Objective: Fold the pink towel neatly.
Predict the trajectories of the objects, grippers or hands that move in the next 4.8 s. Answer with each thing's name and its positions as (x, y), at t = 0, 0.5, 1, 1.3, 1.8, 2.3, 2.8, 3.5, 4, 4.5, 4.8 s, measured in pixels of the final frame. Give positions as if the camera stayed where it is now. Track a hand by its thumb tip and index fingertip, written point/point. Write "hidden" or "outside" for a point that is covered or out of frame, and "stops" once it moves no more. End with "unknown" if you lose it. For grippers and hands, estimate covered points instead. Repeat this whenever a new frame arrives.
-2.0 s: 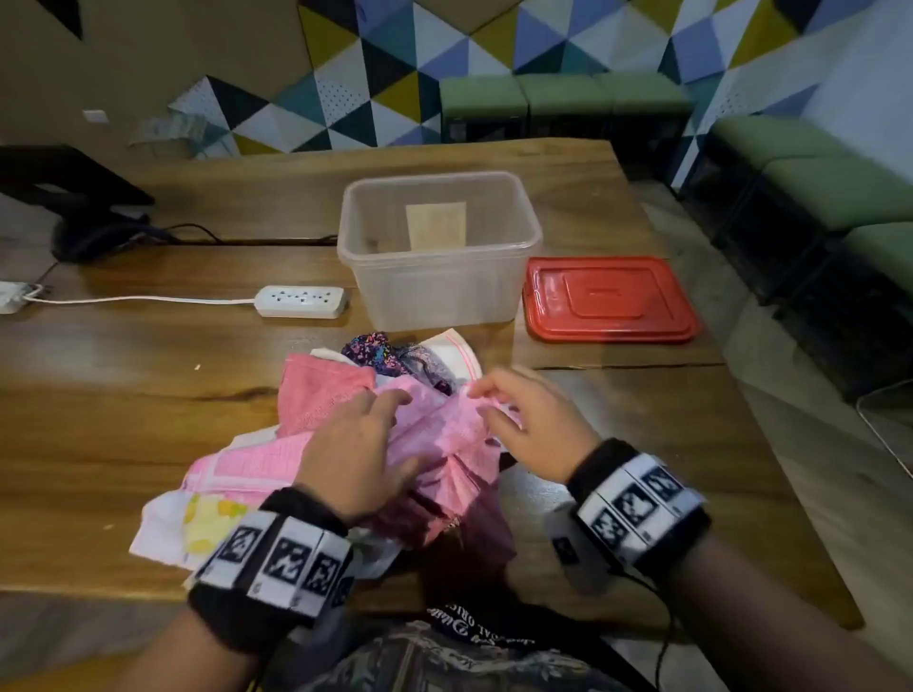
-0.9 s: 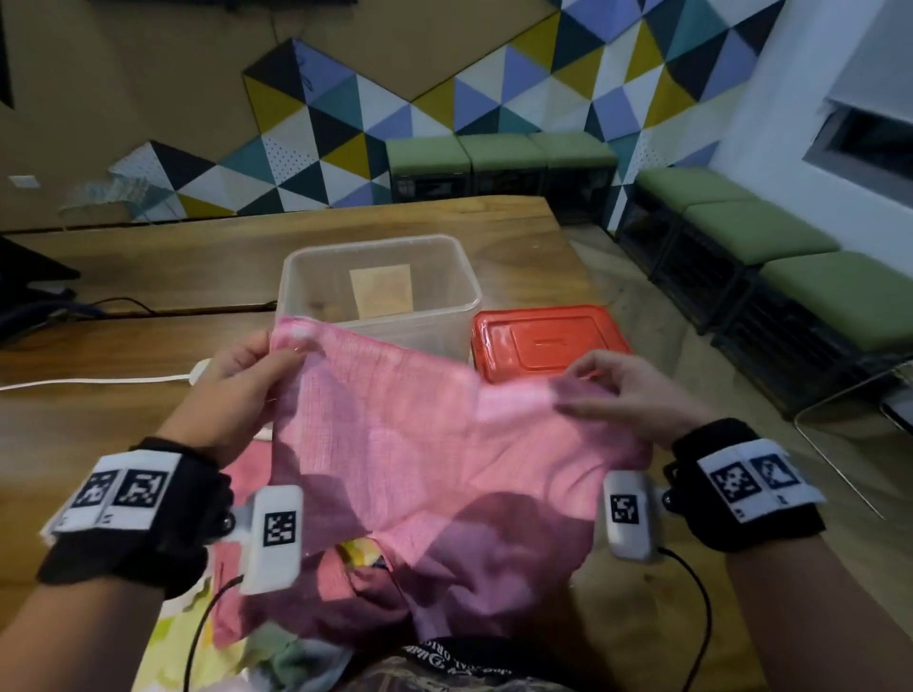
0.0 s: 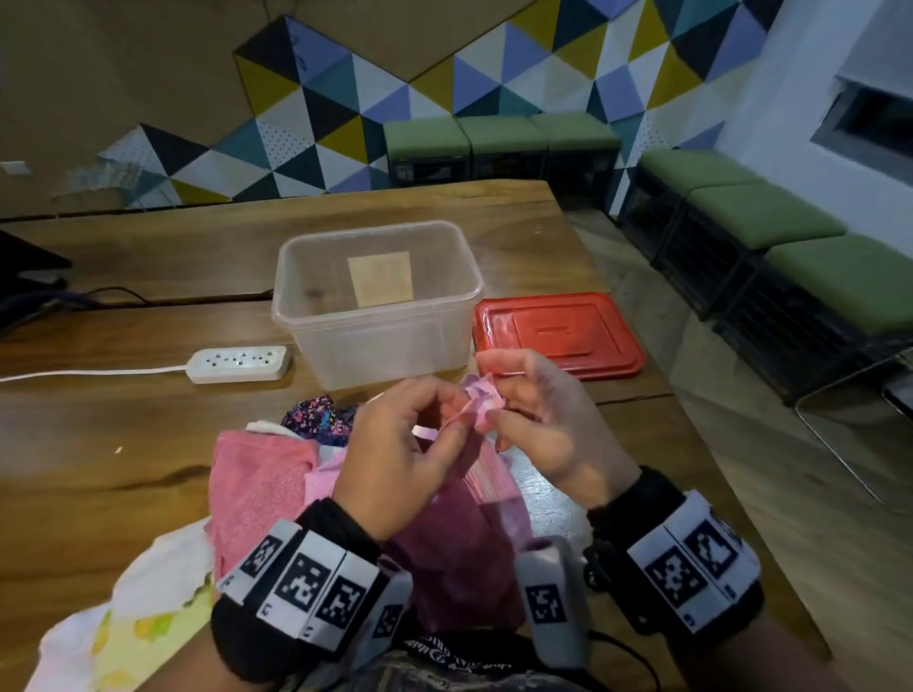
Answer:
light pink woven towel: (464, 514) (463, 516) (496, 487) (578, 434) (588, 385) (609, 412) (540, 343) (523, 337) (543, 367) (502, 490) (511, 480)
left hand: (474, 412)/(471, 412) (472, 420)/(486, 409) (473, 423)/(485, 411) (543, 446)/(594, 406) (500, 286)/(480, 237) (591, 363)/(602, 342) (500, 235)/(465, 234) (432, 221)/(433, 225) (455, 313)/(439, 301) (456, 428)/(450, 406) (481, 388)/(468, 363)
right hand: (482, 418)/(471, 361) (458, 407)/(469, 377) (578, 319)/(559, 293) (611, 313)/(603, 284) (679, 280)/(676, 242) (670, 301)/(686, 272) (677, 244)/(681, 206) (635, 248)/(642, 238) (663, 362)/(663, 356) (575, 468)/(579, 464) (579, 435)/(581, 432)

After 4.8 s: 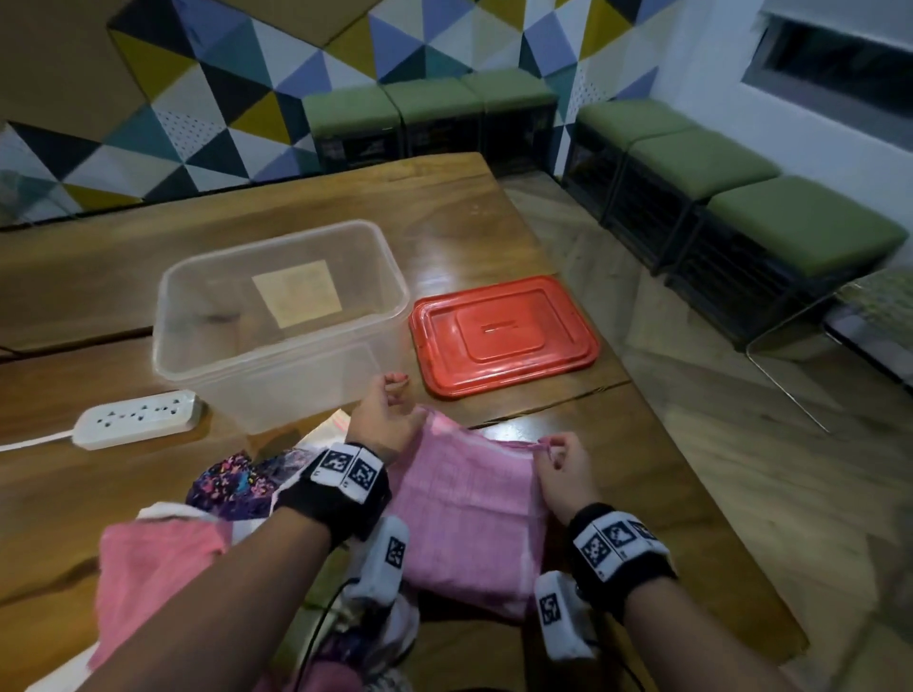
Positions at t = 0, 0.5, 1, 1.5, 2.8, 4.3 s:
light pink woven towel: (468, 514) (462, 516) (470, 550) (478, 536) (461, 537) (525, 518)
left hand: (423, 414)/(406, 386) (415, 473)/(380, 431) (428, 483)/(450, 458) (407, 456)/(419, 431) (389, 504)/(395, 471) (494, 551)/(493, 491)
right hand: (537, 448)/(538, 446) (532, 487)/(551, 454) (531, 511)/(532, 508) (547, 488)/(544, 444) (528, 523)/(512, 498) (523, 513)/(527, 458)

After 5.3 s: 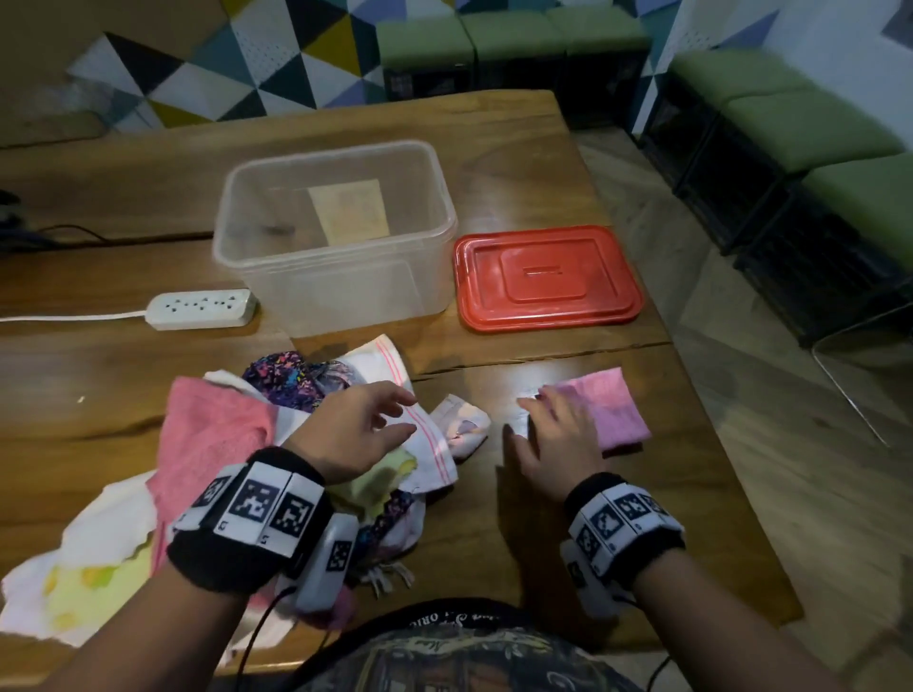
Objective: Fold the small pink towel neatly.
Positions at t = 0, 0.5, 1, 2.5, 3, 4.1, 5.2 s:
light pink woven towel: (603, 407) (515, 513) stops
small coral pink towel: (207, 439) (207, 439) (319, 469) (435, 426) (456, 421) (434, 459) (418, 381)
yellow fruit-print towel: (107, 585) (324, 493) (341, 427) (277, 559) stops
left hand: (414, 422)/(420, 398) (324, 460)/(316, 439) (336, 430)/(323, 389) (397, 351)/(394, 374) (378, 378)/(367, 349) (475, 320)/(448, 341) (403, 294)/(386, 293)
right hand: (512, 431)/(517, 398) (361, 463)/(372, 460) (437, 354)/(449, 380) (554, 296)/(549, 314) (623, 293)/(628, 293) (488, 335)/(482, 339) (551, 273)/(539, 274)

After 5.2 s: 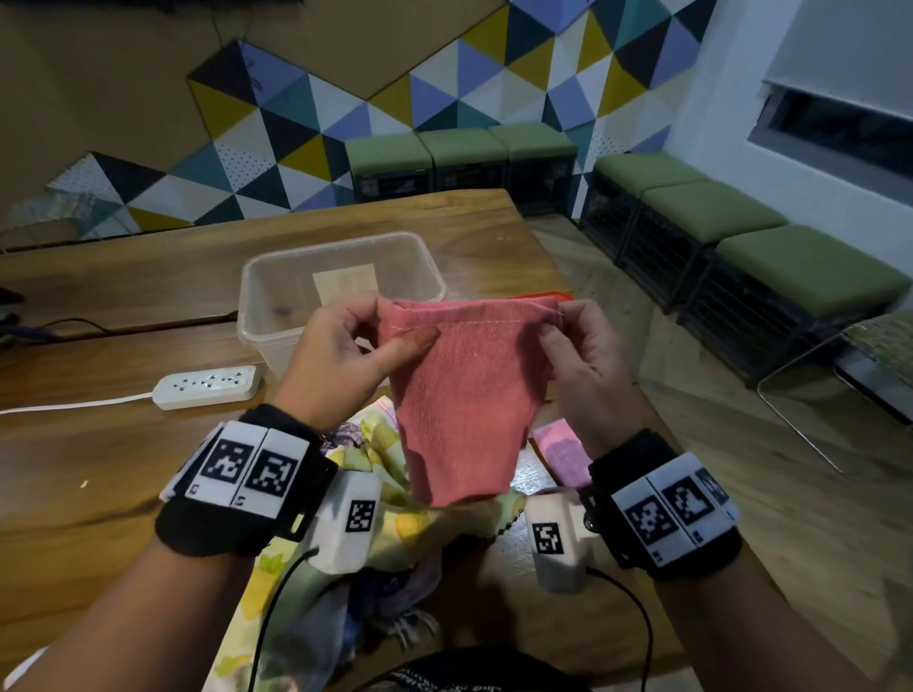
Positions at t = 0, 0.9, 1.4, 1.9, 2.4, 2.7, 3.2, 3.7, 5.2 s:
small coral pink towel: (468, 392) (437, 433) (385, 498) (374, 500) (377, 501) (397, 483) (439, 419) (443, 436) (407, 478)
left hand: (444, 336)/(427, 338) (375, 342)/(385, 352) (313, 427)/(317, 441) (312, 429)/(317, 447) (312, 434)/(314, 455) (313, 434)/(318, 421) (327, 386)/(325, 380) (329, 387)/(338, 380) (332, 506)/(331, 432)
right hand: (542, 319)/(534, 320) (537, 434)/(547, 422) (484, 491)/(478, 489) (469, 534)/(476, 516) (482, 503)/(492, 500) (511, 465)/(516, 451) (553, 377)/(559, 367) (551, 386)/(541, 378) (497, 474)/(489, 428)

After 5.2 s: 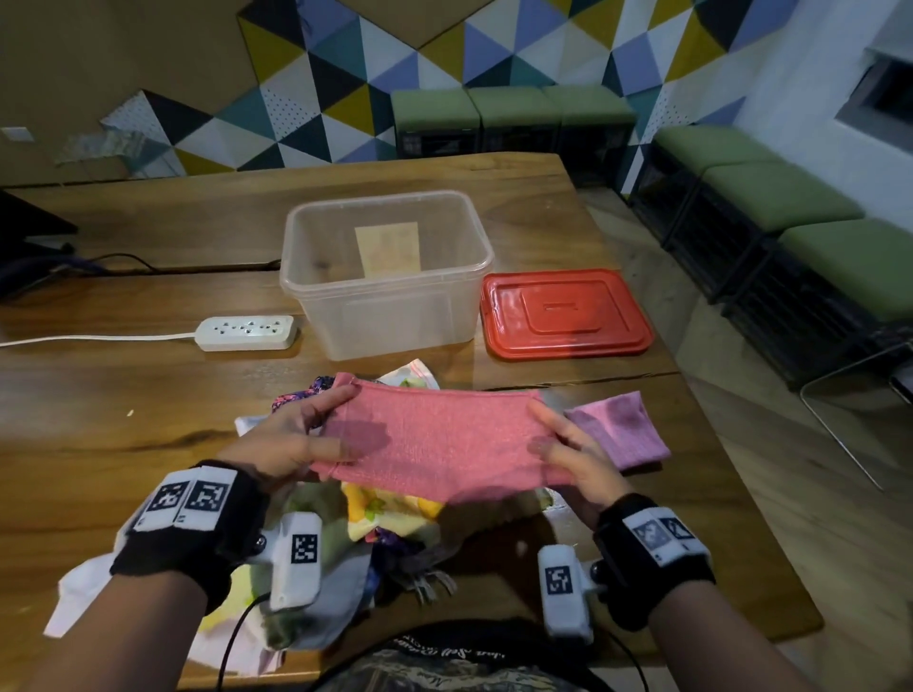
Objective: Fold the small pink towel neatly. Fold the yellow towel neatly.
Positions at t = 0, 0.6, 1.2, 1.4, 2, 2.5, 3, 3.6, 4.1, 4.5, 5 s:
light pink woven towel: (622, 429) (622, 429) (622, 429) (622, 429) (675, 404) (635, 353) (615, 397) stops
small coral pink towel: (439, 442) (462, 443) (527, 410) (551, 403) (595, 361) (587, 400) (591, 384) stops
yellow fruit-print towel: (385, 511) (385, 511) (385, 511) (385, 511) (385, 511) (385, 511) (385, 511) (420, 482) (468, 428) (469, 393) (493, 386)
left hand: (364, 461)/(366, 389) (461, 475)/(457, 330) (489, 395)/(468, 399) (524, 418)/(522, 422) (554, 382)/(552, 363) (549, 386)/(567, 410) (511, 377)/(518, 374) (415, 428)/(415, 422) (452, 439)/(445, 346) (470, 315)/(481, 302) (472, 366)/(457, 297)
right hand: (529, 449)/(525, 401) (448, 426)/(461, 368) (531, 406)/(536, 341) (560, 399)/(564, 351) (613, 450)/(617, 421) (611, 399)/(605, 361) (548, 439)/(587, 398) (478, 459)/(481, 431) (477, 339)/(478, 346) (564, 313)/(508, 344) (539, 338)/(539, 319)

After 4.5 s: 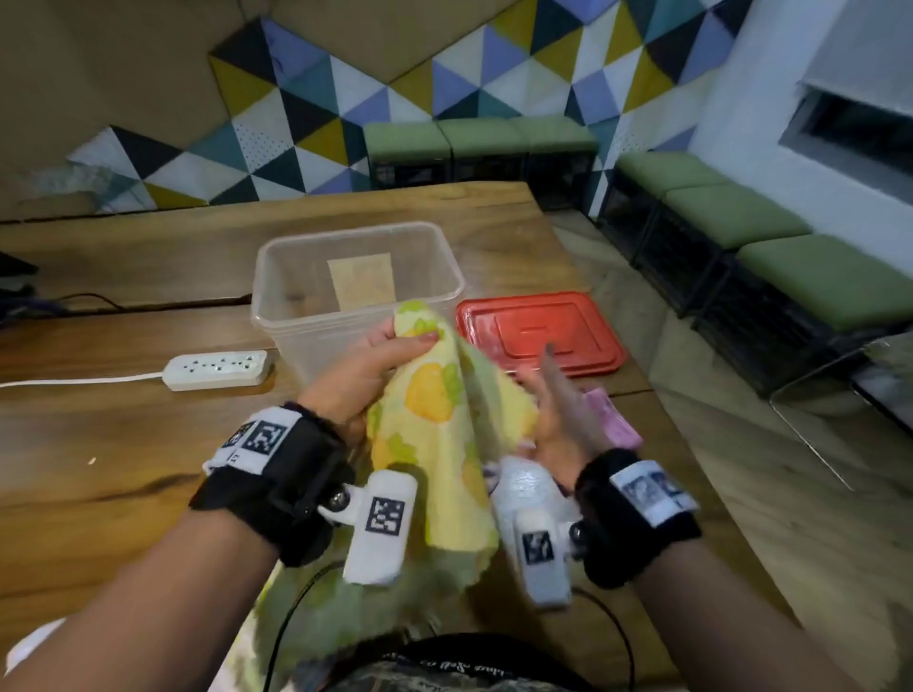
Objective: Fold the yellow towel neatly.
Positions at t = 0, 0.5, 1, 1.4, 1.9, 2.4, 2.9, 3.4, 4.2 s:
yellow fruit-print towel: (442, 428) (465, 420) (461, 376) (447, 307) (418, 485) (415, 511) (407, 516) (417, 494) (411, 532)
left hand: (441, 349)/(452, 335) (445, 400)/(429, 330) (372, 314)/(377, 278) (343, 244)/(345, 200) (358, 490)/(376, 477) (345, 421)/(327, 406) (340, 429)/(335, 427) (357, 391)/(350, 392) (360, 434)/(357, 429)
right hand: (533, 341)/(483, 373) (510, 368)/(510, 349) (551, 327)/(587, 278) (570, 305)/(565, 268) (511, 522)/(497, 515) (509, 469)/(508, 467) (479, 431)/(479, 423) (521, 450)/(517, 445) (508, 462)/(509, 450)

